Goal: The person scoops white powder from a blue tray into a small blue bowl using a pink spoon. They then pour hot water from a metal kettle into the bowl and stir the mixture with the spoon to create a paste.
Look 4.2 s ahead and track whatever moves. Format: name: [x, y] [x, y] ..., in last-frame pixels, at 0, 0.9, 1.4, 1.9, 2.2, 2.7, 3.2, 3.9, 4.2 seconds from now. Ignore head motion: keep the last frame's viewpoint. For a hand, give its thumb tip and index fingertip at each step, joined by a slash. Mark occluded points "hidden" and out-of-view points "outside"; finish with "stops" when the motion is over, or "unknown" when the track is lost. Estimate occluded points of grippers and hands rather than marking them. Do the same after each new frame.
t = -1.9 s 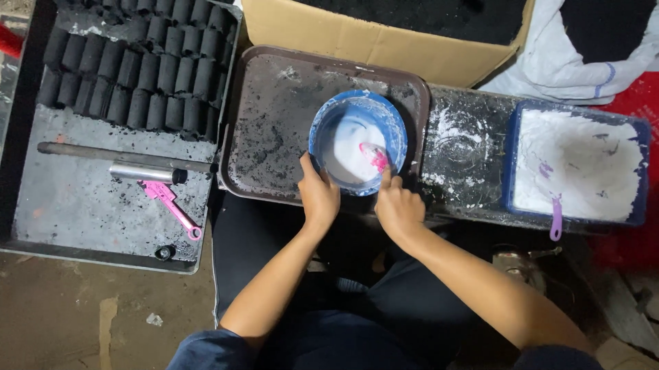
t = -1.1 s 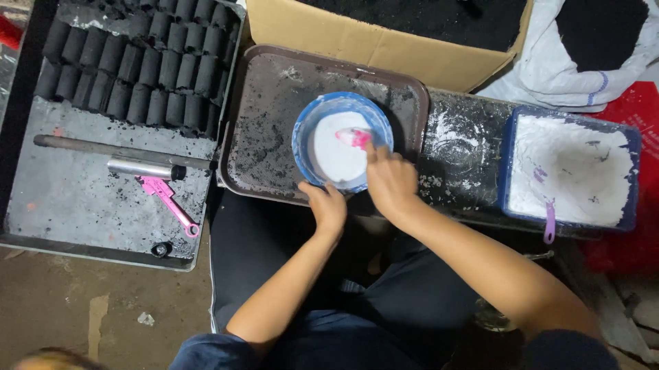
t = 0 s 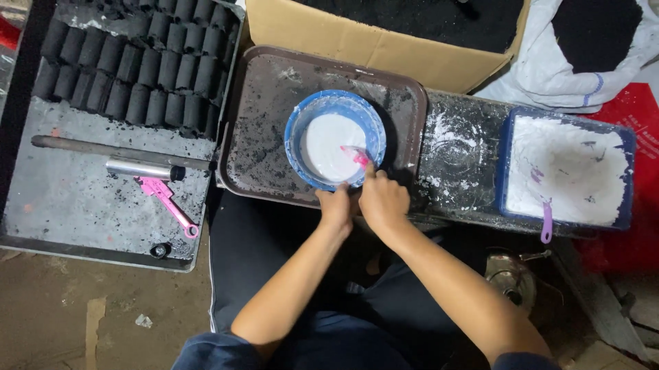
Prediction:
pink plastic spoon: [360, 158] [322, 149] [325, 141] [356, 149] [364, 141] [323, 149] [348, 129] [347, 130] [319, 155]
left hand: [350, 177]/[319, 187] [312, 169]/[294, 161] [313, 174]/[295, 166] [318, 175]/[297, 169] [317, 172]/[299, 167] [319, 165]/[297, 162] [316, 170]/[298, 166] [315, 168]/[299, 166] [328, 165]/[306, 162]
right hand: [371, 187]/[371, 165] [334, 177]/[329, 151] [346, 158]/[330, 144] [364, 176]/[361, 154] [371, 171]/[375, 148] [337, 179]/[333, 151] [362, 152]/[354, 132] [361, 152]/[351, 130] [325, 188]/[316, 152]

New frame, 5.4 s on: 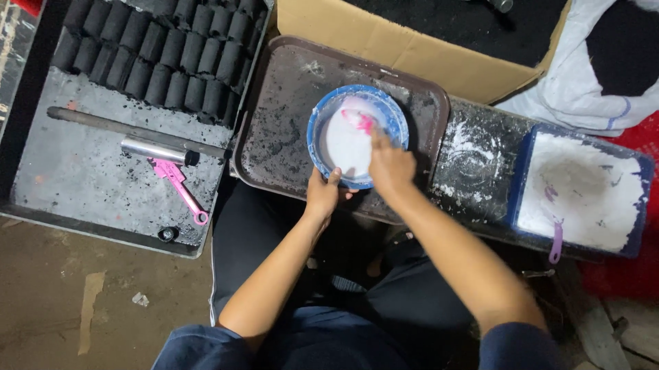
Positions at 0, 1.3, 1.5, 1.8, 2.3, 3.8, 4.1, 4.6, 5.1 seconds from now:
pink plastic spoon: [364, 123] [367, 137] [377, 142] [393, 141] [375, 158] [370, 159] [364, 154] [348, 137] [351, 127]
left hand: [338, 167]/[320, 162] [341, 172]/[319, 161] [339, 171]/[318, 162] [340, 161]/[318, 150] [338, 156]/[319, 143] [340, 157]/[319, 150] [338, 158]/[318, 149] [331, 158]/[316, 148] [329, 156]/[314, 148]
right hand: [378, 154]/[375, 127] [385, 161]/[382, 142] [400, 162]/[395, 146] [419, 158]/[411, 141] [394, 172]/[383, 167] [397, 164]/[386, 160] [380, 154]/[378, 153] [365, 140]/[366, 143] [370, 135]/[370, 135]

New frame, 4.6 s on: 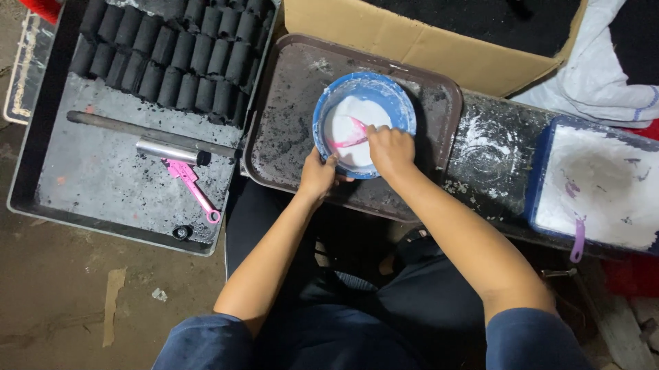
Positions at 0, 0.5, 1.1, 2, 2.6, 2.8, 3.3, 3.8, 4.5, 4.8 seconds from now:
pink plastic spoon: [356, 133] [359, 122] [378, 119] [380, 157] [378, 146] [377, 131] [365, 124] [366, 152] [367, 156] [394, 130]
left hand: [338, 154]/[324, 144] [337, 152]/[322, 145] [340, 151]/[321, 146] [332, 153]/[319, 149] [335, 153]/[331, 136] [329, 153]/[308, 138] [336, 153]/[321, 144] [338, 153]/[323, 145] [340, 152]/[320, 141] [336, 157]/[313, 142]
right hand: [374, 135]/[375, 139] [378, 131]/[378, 131] [397, 133]/[398, 135] [401, 158]/[401, 178] [402, 151]/[396, 173] [400, 154]/[396, 139] [389, 136]/[386, 132] [389, 166]/[384, 158] [396, 163]/[381, 154] [417, 133]/[419, 131]

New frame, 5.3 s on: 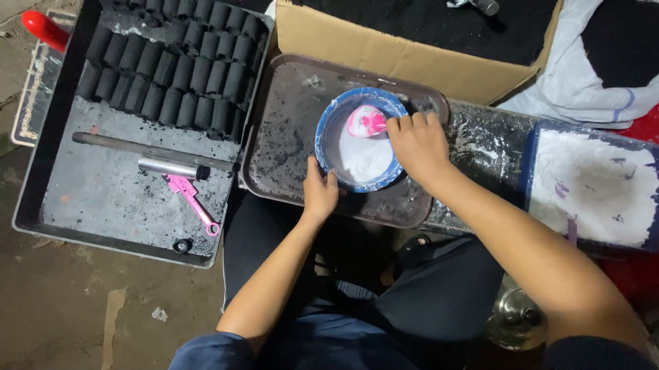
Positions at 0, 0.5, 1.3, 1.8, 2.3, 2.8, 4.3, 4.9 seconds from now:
pink plastic spoon: [373, 123] [363, 139] [352, 135] [365, 160] [367, 135] [360, 166] [357, 144] [385, 133]
right hand: [398, 124]/[402, 128] [381, 160]/[381, 152] [371, 153]/[370, 144] [389, 172]/[385, 165] [384, 163]/[386, 146] [385, 178]/[382, 170] [374, 154]/[376, 167] [406, 138]/[413, 140]

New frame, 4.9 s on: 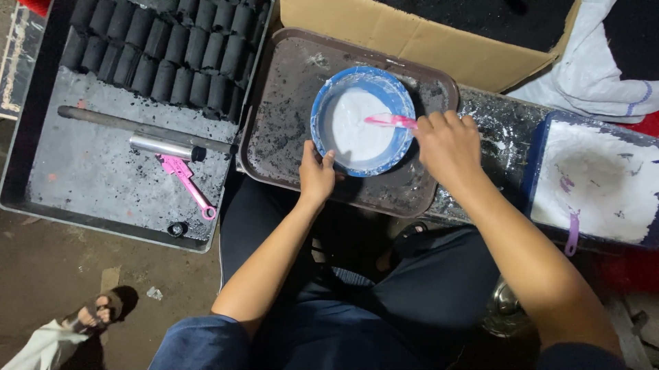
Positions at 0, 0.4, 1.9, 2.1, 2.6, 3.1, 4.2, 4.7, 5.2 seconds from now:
pink plastic spoon: [394, 121] [379, 124] [360, 134] [371, 121] [388, 108] [392, 118] [400, 104] [369, 145] [377, 108]
right hand: [416, 128]/[423, 130] [394, 145]/[400, 150] [377, 141]/[376, 150] [391, 131]/[390, 135] [414, 135]/[413, 114] [409, 135]/[413, 131] [424, 123]/[420, 112] [395, 160]/[386, 157] [399, 122]/[395, 116]

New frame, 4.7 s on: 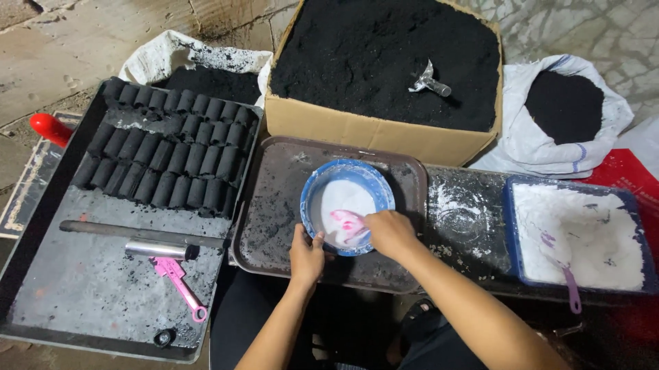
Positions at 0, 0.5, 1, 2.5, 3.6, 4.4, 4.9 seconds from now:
pink plastic spoon: [352, 224] [352, 191] [362, 188] [350, 219] [346, 225] [338, 211] [362, 230]
right hand: [378, 235]/[369, 233] [373, 200]/[370, 196] [398, 203]/[382, 181] [370, 228]/[363, 226] [377, 233]/[362, 224] [361, 225]/[355, 216] [382, 235]/[376, 228]

